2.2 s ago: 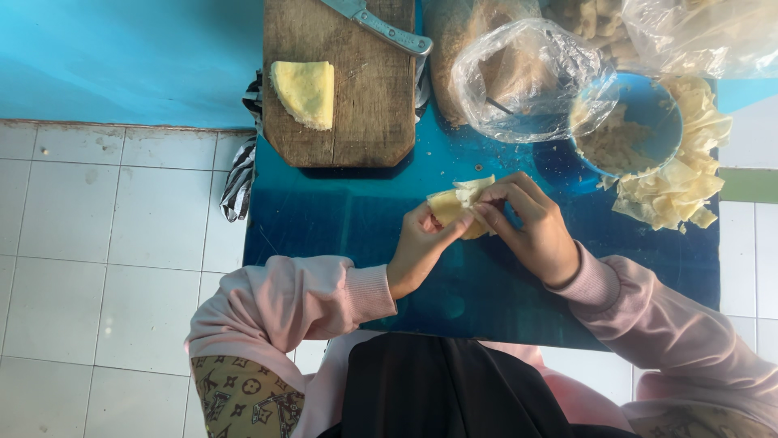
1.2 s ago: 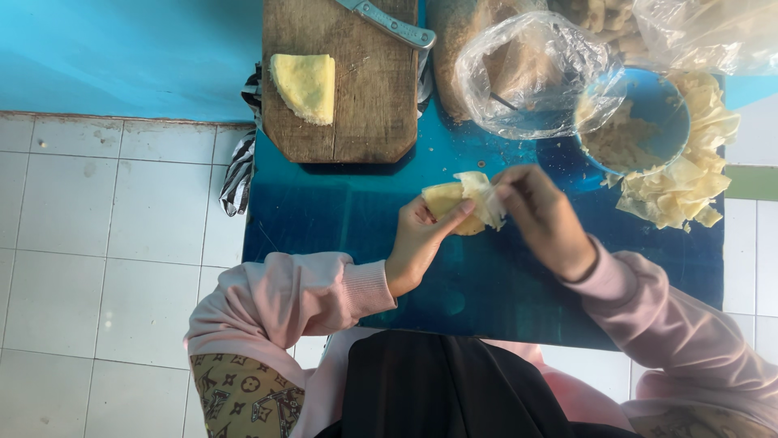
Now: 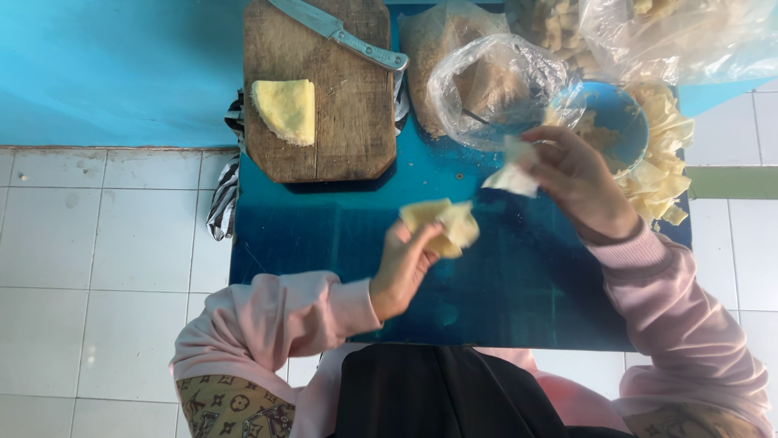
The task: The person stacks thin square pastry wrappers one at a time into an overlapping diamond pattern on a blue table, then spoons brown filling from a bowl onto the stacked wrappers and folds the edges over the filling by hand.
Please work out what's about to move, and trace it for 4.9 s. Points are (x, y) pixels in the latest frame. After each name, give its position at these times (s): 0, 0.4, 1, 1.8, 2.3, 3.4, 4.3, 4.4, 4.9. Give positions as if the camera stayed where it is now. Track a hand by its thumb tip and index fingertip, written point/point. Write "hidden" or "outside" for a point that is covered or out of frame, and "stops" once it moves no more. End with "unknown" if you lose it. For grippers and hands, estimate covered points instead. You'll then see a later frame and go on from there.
small stack of thin yellow pastry wrappers: (435, 226) (462, 272) (457, 255) (431, 234) (468, 287) (463, 271) (437, 225) (437, 225) (443, 227)
thin pale pastry wrapper: (513, 170) (478, 175) (468, 186) stops
thin pale pastry wrapper: (459, 224) (486, 283) (483, 265) (462, 230) (465, 237) (468, 201) (471, 195) stops
left hand: (437, 221)/(442, 208) (466, 278)/(472, 257) (459, 262)/(466, 242) (443, 232)/(446, 214) (476, 299)/(484, 280) (464, 271)/(481, 258) (427, 241)/(441, 227) (431, 243)/(443, 227) (452, 249)/(454, 226)
right hand: (538, 155)/(528, 135) (483, 208)/(466, 184) (478, 225)/(470, 203) (480, 221)/(466, 216) (484, 224)/(471, 208) (481, 194)/(486, 187) (460, 254)/(453, 243) (462, 254)/(455, 243) (468, 236)/(469, 225)

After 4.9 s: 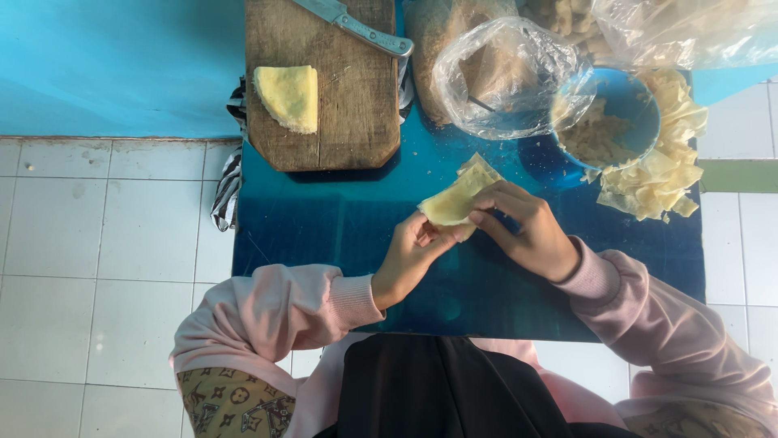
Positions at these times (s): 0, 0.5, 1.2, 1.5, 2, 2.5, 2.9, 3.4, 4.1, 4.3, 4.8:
small stack of thin yellow pastry wrappers: (447, 212) (440, 220) (480, 277) (477, 273) (477, 277) (476, 278) (435, 207) (423, 187) (439, 176) (424, 168) (419, 177)
thin pale pastry wrapper: (450, 204) (464, 198) (497, 152) (467, 189) (463, 202) (459, 203) (476, 203) (472, 199) hidden hidden hidden
left hand: (457, 234)/(459, 211) (452, 226)/(457, 216) (483, 279)/(501, 266) (479, 276)/(496, 268) (478, 281)/(496, 272) (475, 281)/(494, 275) (429, 207)/(448, 189) (412, 184)/(436, 171) (405, 190)/(442, 175) (393, 192)/(435, 172) (419, 211)/(429, 201)
right hand: (473, 221)/(474, 210) (461, 238)/(467, 220) (513, 164)/(517, 154) (485, 216)/(475, 199) (482, 233)/(473, 215) (466, 230)/(466, 215) (491, 204)/(488, 191) (495, 207)/(493, 193) (453, 219)/(455, 199) (422, 216)/(426, 193) (431, 203)/(433, 186)

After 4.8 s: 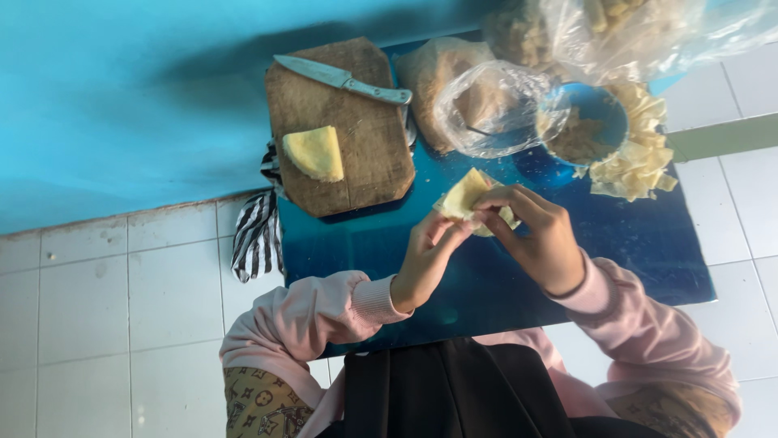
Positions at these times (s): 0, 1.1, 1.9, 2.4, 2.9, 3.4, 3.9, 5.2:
small stack of thin yellow pastry wrappers: (464, 198) (501, 180) (496, 172) (499, 175) (491, 177) (478, 179) (453, 212) (453, 211)
thin pale pastry wrapper: hidden hidden hidden hidden (530, 184) (535, 160) (548, 187) (512, 216)
left hand: (467, 227)/(472, 217) (512, 198)/(513, 192) (503, 194)/(505, 191) (494, 201)/(493, 207) (496, 194)/(500, 195) (467, 181)/(482, 190) (441, 212)/(459, 200) (435, 217)/(458, 198)
right hand: (483, 218)/(483, 204) (520, 191)/(513, 181) (521, 187)/(515, 175) (518, 202)/(518, 174) (516, 184)/(516, 167) (538, 160)/(527, 153) (552, 177)/(535, 175) (501, 253)/(498, 229)

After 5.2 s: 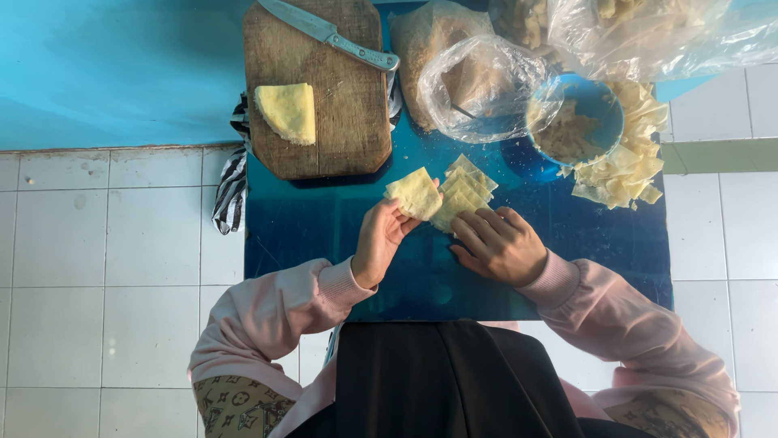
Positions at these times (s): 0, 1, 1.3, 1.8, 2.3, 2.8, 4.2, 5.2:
small stack of thin yellow pastry wrappers: (415, 195) (426, 200) (429, 196) (417, 200) (415, 193) (419, 190) (453, 233) (447, 233)
thin pale pastry wrapper: hidden (449, 191) (467, 175) (476, 166) (452, 217) stops
left hand: (395, 199)/(423, 183) (431, 204)/(444, 187) (426, 196)/(439, 185) (412, 197)/(430, 188) (408, 192)/(420, 181) (409, 194)/(425, 182) (443, 239)/(444, 199) (425, 246)/(434, 229)
right hand: (455, 243)/(454, 220) (462, 195)/(458, 186) (490, 164)/(480, 163) (488, 169)/(490, 161) (464, 235)/(461, 224) (464, 229)/(463, 207) (480, 236)/(484, 229) (471, 251)/(473, 241)

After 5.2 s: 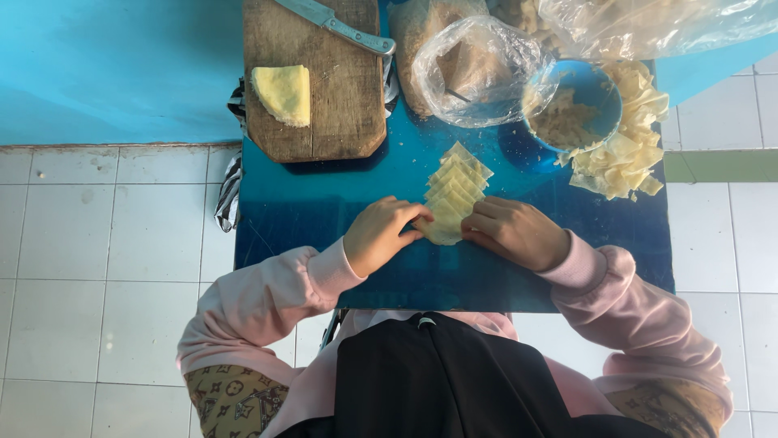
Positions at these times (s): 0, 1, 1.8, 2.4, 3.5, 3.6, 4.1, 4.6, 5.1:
small stack of thin yellow pastry wrappers: (444, 224) (457, 222) stops
left hand: (421, 237)/(430, 218) (432, 229)/(433, 224) (434, 243)/(428, 233) (446, 235)/(439, 235) (443, 228)/(441, 221) (441, 229)/(439, 222) (438, 232)/(444, 219) (440, 238)/(445, 221) (442, 245)/(446, 226)
right hand: (467, 240)/(469, 230) (485, 239)/(483, 230) (502, 256)/(484, 231) (538, 175)/(539, 130) (541, 154)/(534, 144) (536, 156)/(534, 142) (515, 167)/(528, 122) (502, 197)/(451, 198) (490, 208)/(445, 200)

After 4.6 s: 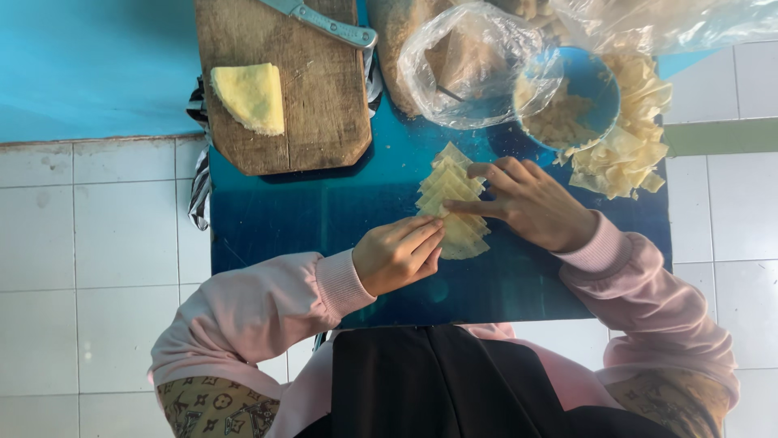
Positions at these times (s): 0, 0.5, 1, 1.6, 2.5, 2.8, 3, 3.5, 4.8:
left hand: (435, 248)/(439, 229) (436, 253)/(439, 233) (432, 249)/(440, 230) (434, 261)/(438, 234) (431, 260)/(438, 235) (427, 248)/(438, 223) (423, 228)/(433, 212) (428, 240)/(432, 219) (430, 236)/(430, 216)
right hand: (498, 199)/(444, 203) (486, 212)/(439, 207) (497, 196)/(453, 188) (494, 211)/(444, 210) (506, 183)/(455, 188) (485, 201)/(443, 187) (493, 197)/(449, 182) (516, 186)/(468, 178) (492, 201)/(458, 184)

